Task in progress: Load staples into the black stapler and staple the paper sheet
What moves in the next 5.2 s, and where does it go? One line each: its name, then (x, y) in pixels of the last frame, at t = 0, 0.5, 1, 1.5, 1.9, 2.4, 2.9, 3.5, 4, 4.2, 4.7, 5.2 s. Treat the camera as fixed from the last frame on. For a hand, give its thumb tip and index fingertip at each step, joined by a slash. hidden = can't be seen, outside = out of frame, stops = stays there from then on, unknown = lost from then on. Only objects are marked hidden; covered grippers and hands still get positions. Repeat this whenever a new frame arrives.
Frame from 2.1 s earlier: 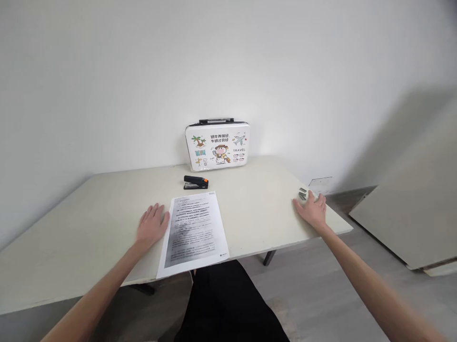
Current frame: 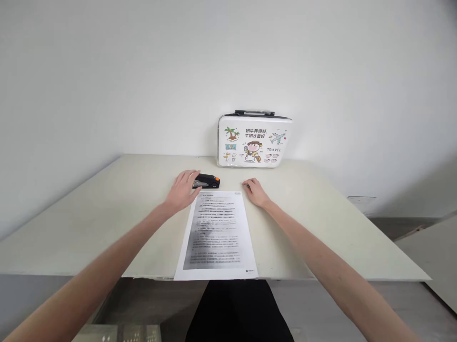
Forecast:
black stapler with orange button: (206, 181) (206, 181) (206, 181) (206, 181) (206, 181) (206, 181) (206, 181) (206, 181) (208, 180) (208, 180) (207, 180) (224, 181)
left hand: (200, 188)/(201, 175) (184, 222)/(183, 207) (189, 238)/(191, 216) (189, 231)/(191, 215) (188, 228)/(190, 211) (186, 225)/(187, 207) (187, 207)/(186, 199) (210, 178)/(209, 170) (210, 179)/(208, 172) (210, 178)/(206, 175) (210, 178)/(206, 177) (223, 178)/(223, 176)
right hand: (244, 188)/(242, 186) (234, 173)/(232, 179) (223, 167)/(221, 176) (243, 172)/(238, 180) (284, 211)/(278, 217) (299, 235)/(294, 241) (302, 233)/(296, 240) stops

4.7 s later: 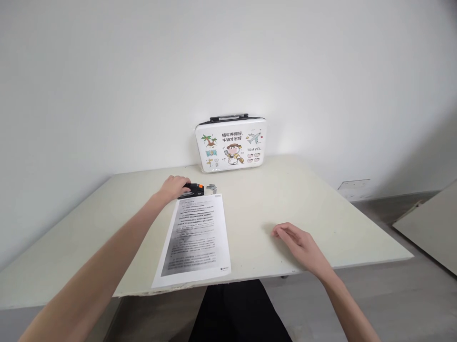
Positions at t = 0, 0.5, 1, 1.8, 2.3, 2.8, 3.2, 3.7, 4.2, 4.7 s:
black stapler with orange button: (192, 190) (205, 190) (272, 231) (267, 233) stops
left hand: (193, 188)/(191, 187) (201, 187)/(203, 185) (268, 229)/(270, 223) (259, 238)/(251, 237) (258, 240)/(251, 238) (243, 240)/(240, 236) (220, 201)/(218, 199) (218, 190)/(215, 191) (206, 205)/(205, 212) (203, 215)/(199, 221)
right hand: (279, 229)/(276, 237) (279, 230)/(275, 237) (289, 220)/(281, 220) (271, 236)/(271, 227) (269, 238)/(270, 231) stops

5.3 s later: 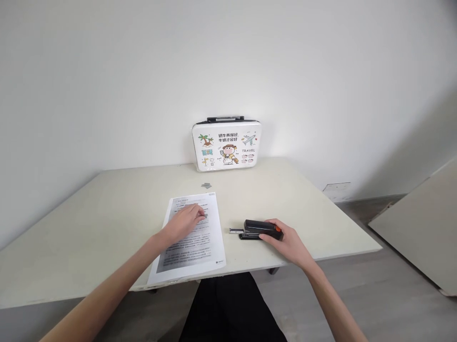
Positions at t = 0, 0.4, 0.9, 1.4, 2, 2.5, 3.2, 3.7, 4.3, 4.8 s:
single silver staple strip: (202, 216) (231, 228) (237, 229) (237, 229) (239, 229) (238, 229) (239, 229) (240, 229) hidden hidden
left hand: (204, 217)/(202, 219) (230, 230)/(233, 230) (234, 230)/(234, 230) (236, 228)/(235, 230) (240, 231)/(237, 231) (237, 230)/(236, 231) (237, 229)/(236, 229) (240, 230)/(238, 231) (234, 239)/(232, 237) (249, 248)/(244, 235)
right hand: (262, 233)/(262, 227) (262, 234)/(263, 227) (263, 233)/(262, 226) (263, 234)/(263, 227) (263, 233)/(263, 227) (263, 233)/(263, 226) (263, 233)/(263, 226) (263, 233)/(263, 227) (263, 237)/(263, 228) (262, 243)/(265, 236)

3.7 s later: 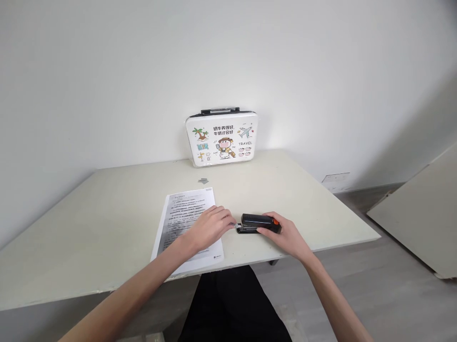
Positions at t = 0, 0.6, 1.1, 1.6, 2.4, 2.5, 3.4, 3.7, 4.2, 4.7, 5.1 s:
black stapler with orange button: (258, 223) (259, 228) (259, 232) (258, 232) stops
printed paper sheet: (188, 228) (188, 228) (188, 228) (188, 228) (181, 253) (180, 261) (182, 285) (188, 290) (194, 284) (196, 288) (199, 292)
left hand: (236, 225)/(235, 226) (231, 234)/(229, 232) (246, 243)/(241, 230) (238, 233)/(232, 220) (194, 208)/(187, 204) (195, 212)/(190, 207) (199, 224)/(200, 222) (206, 227)/(207, 226) (205, 228)/(207, 221) (229, 261)/(238, 241) unknown
right hand: (260, 228)/(260, 221) (260, 231)/(260, 223) (259, 237)/(262, 230) (258, 237)/(259, 229) (258, 237)/(258, 229) (258, 237)/(258, 229) (256, 239)/(258, 231) (256, 239)/(258, 231) (257, 238)/(258, 230) (257, 239)/(259, 230) (255, 215)/(251, 218)

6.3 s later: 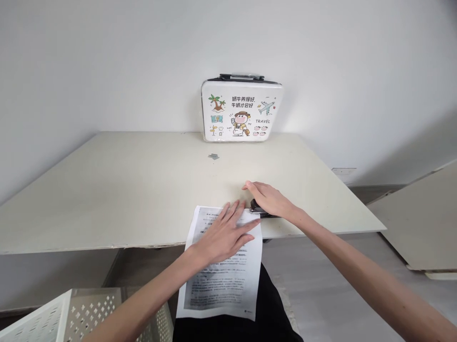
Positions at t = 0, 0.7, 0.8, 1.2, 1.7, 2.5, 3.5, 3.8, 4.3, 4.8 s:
black stapler with orange button: (263, 210) (260, 210) (260, 210) (259, 210) (263, 210) (260, 211) (268, 211) (266, 212) (270, 208) (291, 196)
printed paper sheet: (223, 260) (224, 259) (224, 259) (224, 260) (224, 260) (224, 260) (222, 262) (220, 264) (208, 256) (210, 248)
right hand: (248, 181)/(242, 192) (245, 185)/(243, 194) (246, 184)/(244, 194) (244, 185)/(243, 195) (249, 181)/(245, 192) (247, 187)/(245, 195) (241, 192)/(240, 186) (243, 190)/(240, 186) (272, 212)/(274, 203) (291, 200)/(294, 196)

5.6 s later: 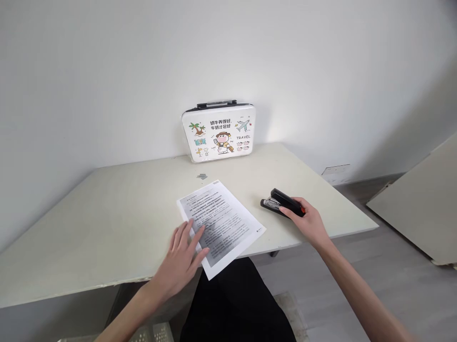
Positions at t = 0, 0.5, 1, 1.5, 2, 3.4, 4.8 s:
black stapler with orange button: (282, 203) (295, 198) (270, 207) (241, 211) (214, 223) (192, 222) (162, 185)
printed paper sheet: (219, 224) (273, 194) (282, 192) stops
left hand: (207, 250)/(206, 226) (265, 210)/(262, 196) (201, 219)/(203, 207) (196, 222)/(199, 210) (196, 222)/(200, 212) (174, 222)/(176, 212) (186, 206)/(201, 201)
right hand: (282, 207)/(286, 203) (297, 203)/(300, 197) (270, 209)/(275, 204) (245, 213)/(249, 207) (238, 214)/(231, 212) (219, 225)/(211, 216) (195, 220)/(194, 217)

